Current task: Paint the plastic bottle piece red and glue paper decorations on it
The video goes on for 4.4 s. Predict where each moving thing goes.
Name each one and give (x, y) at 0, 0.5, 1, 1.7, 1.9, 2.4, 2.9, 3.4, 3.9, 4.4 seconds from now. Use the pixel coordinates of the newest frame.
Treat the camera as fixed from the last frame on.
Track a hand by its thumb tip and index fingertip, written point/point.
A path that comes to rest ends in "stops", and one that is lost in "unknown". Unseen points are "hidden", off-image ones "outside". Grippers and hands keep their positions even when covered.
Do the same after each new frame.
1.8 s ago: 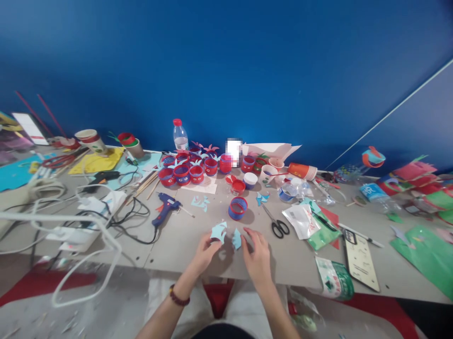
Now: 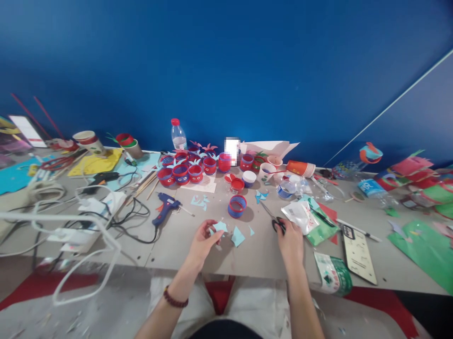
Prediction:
black-handled scissors: (275, 220) (279, 226) (264, 231) (237, 253) (235, 252) (234, 249) stops
right hand: (278, 222)/(276, 221) (284, 226)/(285, 230) (269, 237)/(258, 238) (230, 272)/(235, 266) (228, 271)/(232, 265) (232, 264)/(231, 263) (233, 258)/(231, 264) (229, 261)/(232, 264) stops

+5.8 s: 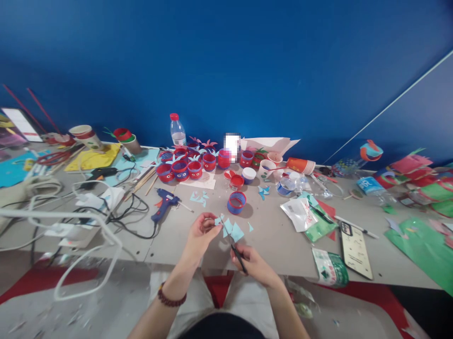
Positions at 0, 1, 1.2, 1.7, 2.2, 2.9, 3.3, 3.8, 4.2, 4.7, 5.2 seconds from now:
black-handled scissors: (232, 246) (231, 245) (231, 245) (230, 245) (231, 246) (232, 246) (241, 237) (277, 232) (274, 232) (272, 229) (269, 229)
light blue paper cutout: (224, 224) (224, 223) (225, 222) (225, 222) (224, 223) (221, 223) (215, 221) (217, 214) stops
small light blue paper scrap: hidden hidden hidden hidden hidden (225, 232) (218, 231) (209, 231) stops
left hand: (224, 225)/(214, 219) (224, 225)/(217, 223) (225, 226)/(219, 225) (224, 225)/(219, 225) (222, 225)/(218, 226) (223, 226)/(217, 227) (217, 221)/(211, 217) (216, 218)/(212, 208) (211, 217)/(211, 204) (166, 216)/(155, 208) (162, 215)/(156, 213)
right hand: (228, 257)/(233, 261) (227, 255)/(230, 259) (227, 254)/(229, 259) (226, 256)/(229, 260) (225, 256)/(230, 260) (227, 255)/(232, 260) (231, 246)/(238, 254) (272, 240)/(276, 243) (273, 235)/(280, 242) (273, 233)/(280, 239) (272, 234)/(278, 237)

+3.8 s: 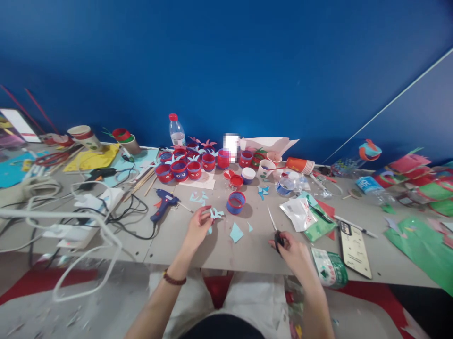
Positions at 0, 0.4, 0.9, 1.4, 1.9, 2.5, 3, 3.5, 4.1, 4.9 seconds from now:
blue hot glue gun: (166, 200) (166, 200) (166, 200) (162, 198) (205, 197) (231, 216) (285, 223) (438, 262) (434, 274) (334, 256)
left hand: (215, 218)/(211, 208) (210, 217)/(210, 205) (165, 216)/(153, 208) (161, 216)/(155, 213) (196, 221)/(194, 216) (201, 240)/(201, 225) (127, 212)/(132, 205) (146, 207)/(150, 204) (177, 232)/(178, 235) (229, 215)/(222, 186)
right hand: (271, 240)/(276, 242) (272, 235)/(279, 241) (272, 232)/(279, 239) (271, 234)/(278, 237) (218, 248)/(216, 237) (213, 224)/(205, 221) (264, 217)/(248, 221) (404, 254)/(375, 251) (396, 257)/(377, 256) (311, 262)/(301, 251)

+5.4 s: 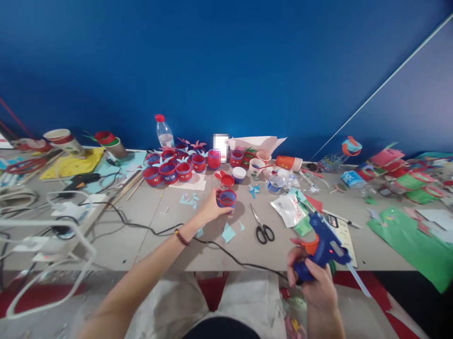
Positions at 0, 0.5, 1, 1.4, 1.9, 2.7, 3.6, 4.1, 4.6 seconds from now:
blue hot glue gun: (326, 245) (257, 192) (250, 196) (250, 199) (244, 202) (245, 202) (246, 202) (247, 202) (251, 200)
blue and red plastic bottle piece: (226, 201) (212, 191) (211, 191) (211, 192) (213, 195) (212, 194) (213, 194) (212, 194) (193, 213)
left hand: (233, 210)/(223, 192) (213, 187)/(214, 182) (208, 185)/(212, 182) (213, 191)/(211, 184) (218, 193)/(211, 187) (218, 193)/(211, 187) (216, 193)/(211, 187) (215, 193)/(211, 187) (197, 207)/(193, 199)
right hand: (306, 258)/(296, 245) (250, 202)/(245, 200) (245, 199)/(240, 200) (246, 203)/(239, 207) (235, 205)/(234, 210) (237, 205)/(236, 211) (238, 205)/(236, 212) (238, 205)/(237, 213) (245, 205)/(240, 208)

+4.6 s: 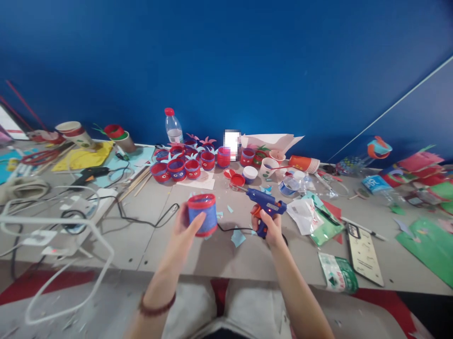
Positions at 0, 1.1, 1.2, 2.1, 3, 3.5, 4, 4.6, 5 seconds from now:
blue and red plastic bottle piece: (202, 215) (232, 200) (232, 200) (227, 195) stops
left hand: (207, 210)/(202, 200) (237, 196)/(233, 191) (237, 196)/(233, 192) (231, 191)/(226, 187) stops

